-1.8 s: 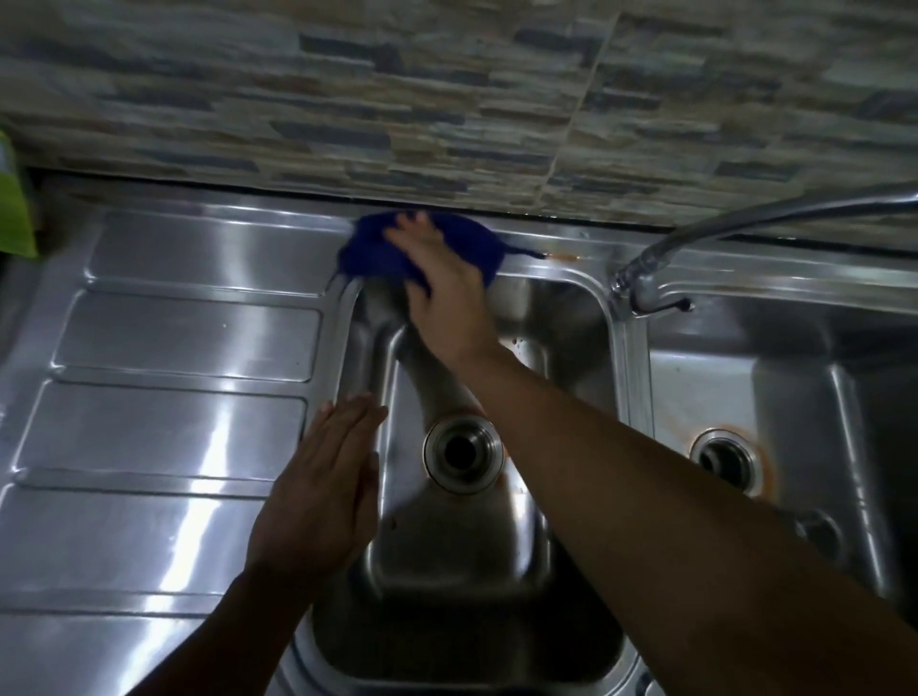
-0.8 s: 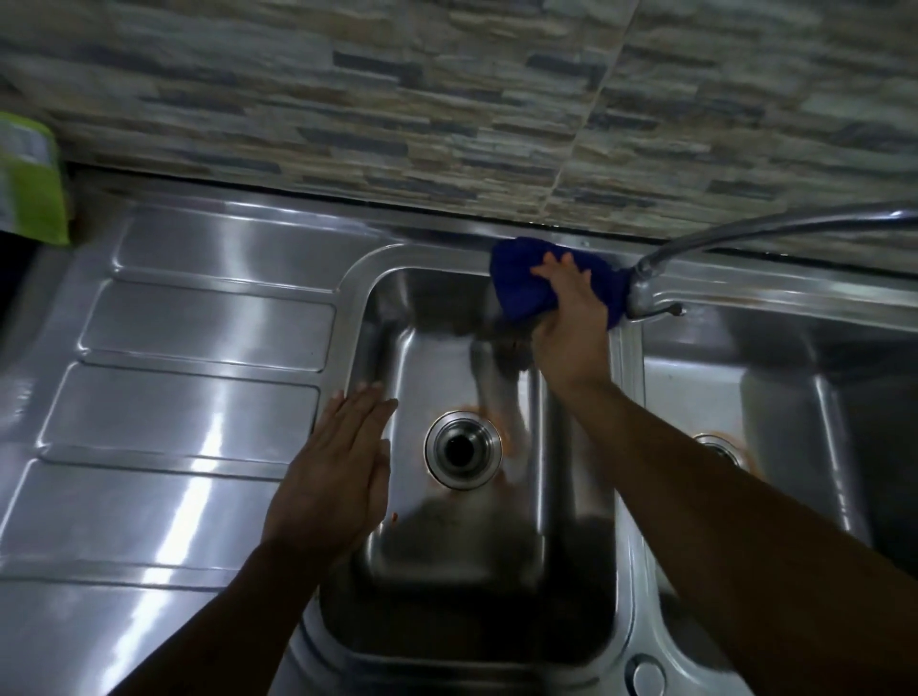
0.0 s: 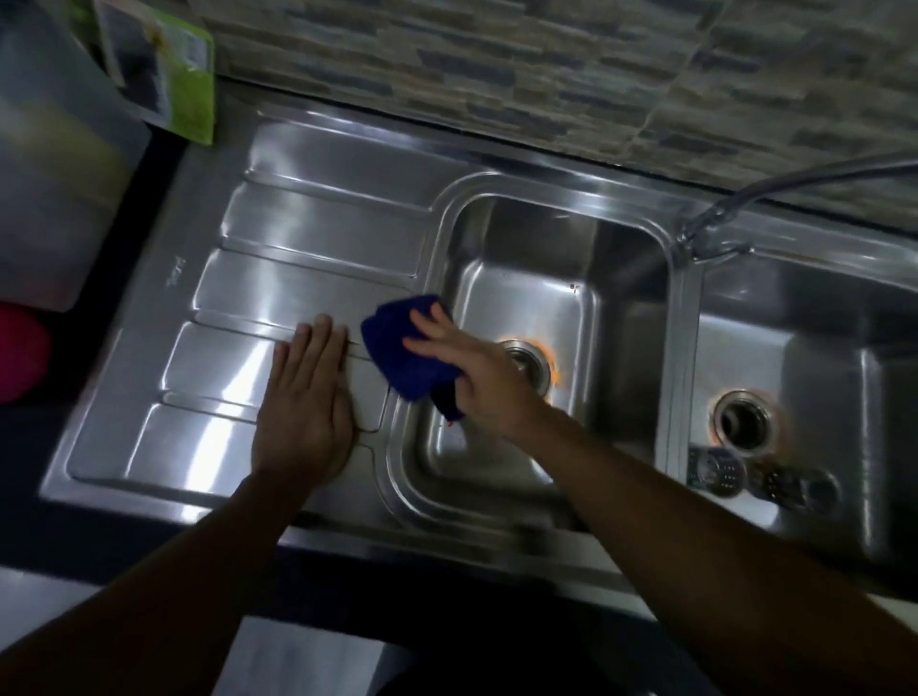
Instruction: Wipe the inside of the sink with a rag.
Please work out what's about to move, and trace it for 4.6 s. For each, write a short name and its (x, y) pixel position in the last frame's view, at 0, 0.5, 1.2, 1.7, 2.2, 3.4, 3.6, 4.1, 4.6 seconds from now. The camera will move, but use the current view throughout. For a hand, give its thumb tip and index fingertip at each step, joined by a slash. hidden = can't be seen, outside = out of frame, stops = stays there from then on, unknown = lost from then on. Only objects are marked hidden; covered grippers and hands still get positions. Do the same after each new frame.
blue rag: (412, 349) (524, 527) (585, 385) (560, 312) (518, 287) (508, 233) (550, 248) (494, 288) (532, 313)
left hand: (338, 381)/(336, 330) (395, 405)/(391, 352) (435, 324)/(429, 279) (444, 292)/(436, 253) (440, 291)/(436, 254) stops
right hand: (446, 375)/(418, 342) (554, 561)/(523, 535) (600, 379)/(589, 341) (527, 316)/(563, 293) (511, 324)/(525, 284) (510, 232)/(550, 230) (538, 264)/(578, 237) (463, 318)/(473, 274) (517, 332)/(523, 290)

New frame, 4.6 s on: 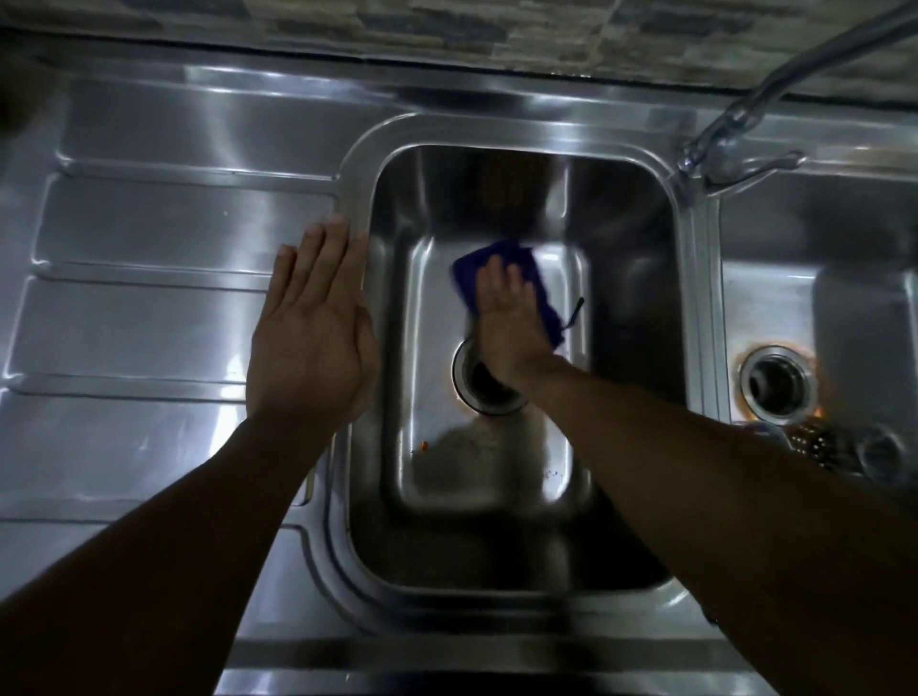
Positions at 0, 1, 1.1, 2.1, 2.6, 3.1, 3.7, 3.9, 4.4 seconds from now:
blue rag: (505, 293) (538, 274) (527, 284) (540, 376) (551, 277) (547, 517) (759, 524) (729, 445) (738, 250)
left hand: (359, 297)/(354, 233) (360, 299)/(354, 232) (358, 298)/(352, 230) (357, 297)/(354, 228) (359, 297)/(356, 233) (368, 337)/(359, 270) (601, 568)/(588, 491) (588, 546)/(571, 473) (726, 359)/(705, 293)
right hand: (490, 319)/(490, 265) (517, 300)/(524, 254) (503, 307)/(505, 262) (532, 414)/(511, 385) (545, 314)/(550, 269) (555, 511)/(559, 478) (772, 589)/(778, 516) (725, 501)/(707, 430) (776, 278)/(757, 232)

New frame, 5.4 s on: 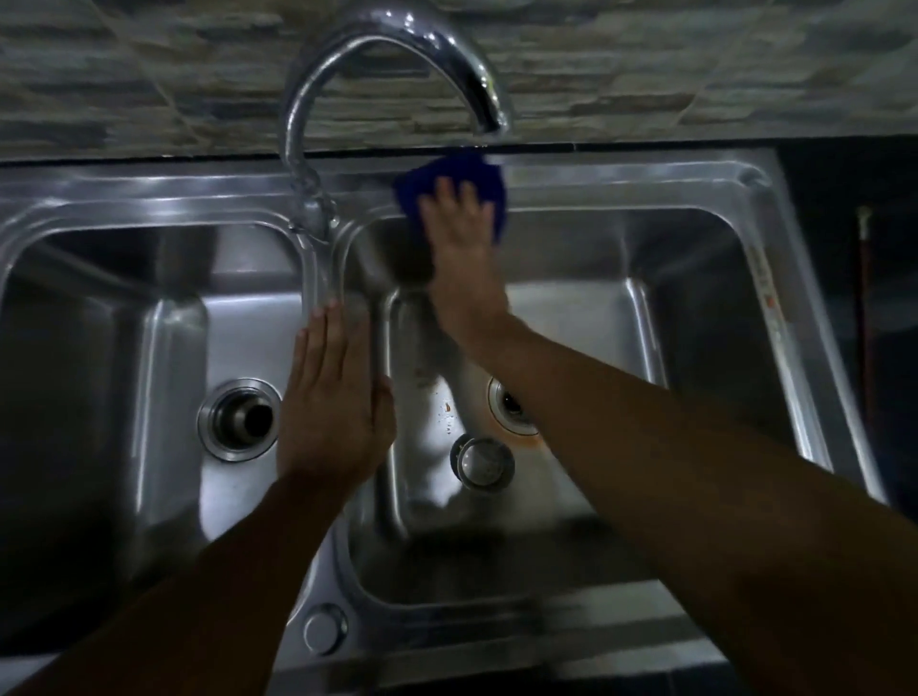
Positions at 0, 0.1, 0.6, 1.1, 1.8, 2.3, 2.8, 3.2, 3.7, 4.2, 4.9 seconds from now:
blue rag: (452, 194) (423, 197) (715, 206) (777, 379) (742, 241) (794, 446) (552, 556) (507, 533) (631, 329) (454, 293) (623, 304)
left hand: (375, 376)/(351, 314) (375, 378)/(355, 313) (387, 383)/(384, 329) (383, 389)/(378, 337) (421, 460)/(399, 403) (403, 466)/(391, 412) (350, 534)/(355, 464) (350, 484)/(360, 415) (376, 367)/(362, 314) (371, 362)/(357, 314) (369, 365)/(358, 315)
right hand: (453, 258)/(435, 187) (432, 260)/(403, 191) (716, 247)/(714, 188) (756, 439)/(770, 364) (729, 272)/(736, 218) (795, 502)/(783, 430) (569, 602)/(562, 525) (527, 571)/(529, 487) (650, 342)/(659, 297) (428, 321)/(455, 285) (594, 332)/(618, 292)

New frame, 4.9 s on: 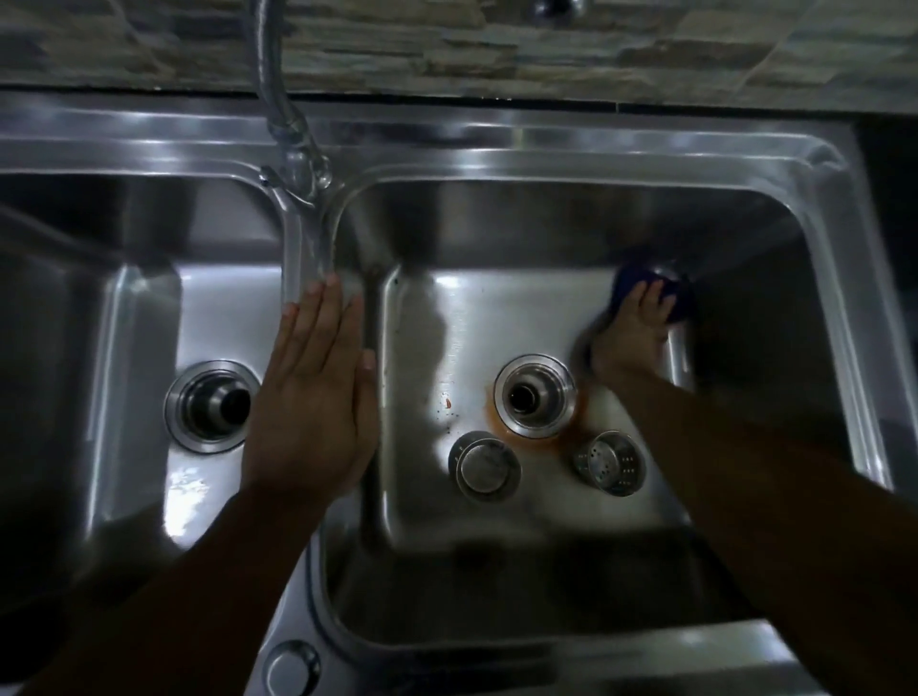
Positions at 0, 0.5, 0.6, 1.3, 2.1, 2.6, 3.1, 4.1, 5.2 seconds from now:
blue rag: (650, 297) (470, 306) (563, 294) (547, 218) (557, 289) (438, 349) (609, 335) (666, 407) (668, 418)
metal strainer basket: (610, 464) (610, 464) (610, 464) (610, 464) (610, 464) (610, 464) (610, 464) (622, 319) (611, 308)
left hand: (359, 356)/(348, 295) (361, 356)/(351, 295) (357, 357)/(349, 297) (360, 356)/(354, 298) (357, 357)/(352, 301) (360, 353)/(352, 299) (377, 375)/(357, 297) (640, 353)/(617, 289) (529, 519)/(495, 422)
right hand: (615, 327)/(646, 284) (500, 348)/(464, 305) (581, 339)/(565, 287) (519, 244)/(569, 209) (526, 316)/(560, 272) (456, 387)/(427, 358) (635, 356)/(611, 312) (650, 461)/(660, 397) (653, 448)/(657, 405)

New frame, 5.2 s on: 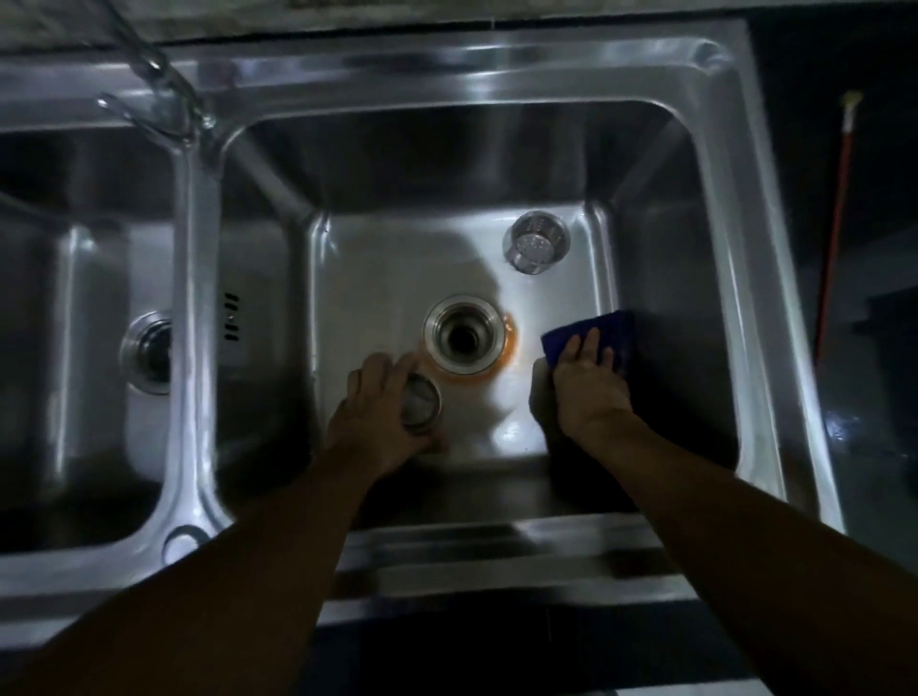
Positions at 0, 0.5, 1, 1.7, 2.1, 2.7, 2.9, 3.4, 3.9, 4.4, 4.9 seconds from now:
blue rag: (588, 347) (577, 354) (578, 354) (576, 356) (490, 325) (436, 375) (512, 372) (343, 292) (342, 432) (355, 413) (494, 421)
metal strainer basket: (417, 402) (428, 294) (437, 233) (431, 240) stops
left hand: (444, 443)/(414, 356) (442, 326)/(416, 259) (451, 261)/(421, 197) (275, 297)/(249, 231) (246, 293)/(228, 230) (243, 283)/(234, 230) (246, 283)/(235, 225) (217, 276)/(225, 227) (218, 295)/(202, 222) stops
right hand: (571, 376)/(581, 336) (566, 393)/(574, 341) (567, 393)/(576, 341) (558, 400)/(582, 336) (475, 376)/(497, 313) (453, 406)/(426, 379) (533, 412)/(500, 369) (333, 329)/(329, 289) (361, 449)/(322, 447) (370, 441)/(336, 425) (522, 445)/(466, 428)

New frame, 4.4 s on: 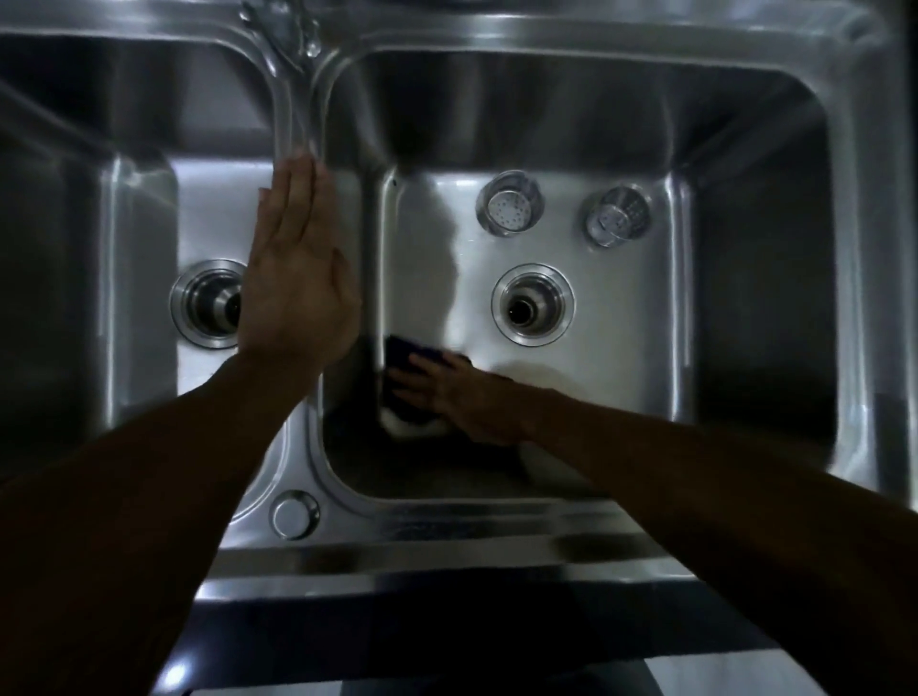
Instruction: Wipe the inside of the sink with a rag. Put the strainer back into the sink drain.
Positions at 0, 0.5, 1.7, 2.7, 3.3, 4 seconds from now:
blue rag: (420, 379) (559, 394) (593, 435) (665, 469) outside outside
left hand: (327, 243)/(313, 166) (328, 244)/(308, 162) (323, 248)/(305, 160) (588, 448)/(621, 339) outside outside
right hand: (436, 408)/(399, 390) (585, 419)/(530, 400) (591, 421)/(580, 411) (667, 461)/(670, 417) (917, 542)/outside outside

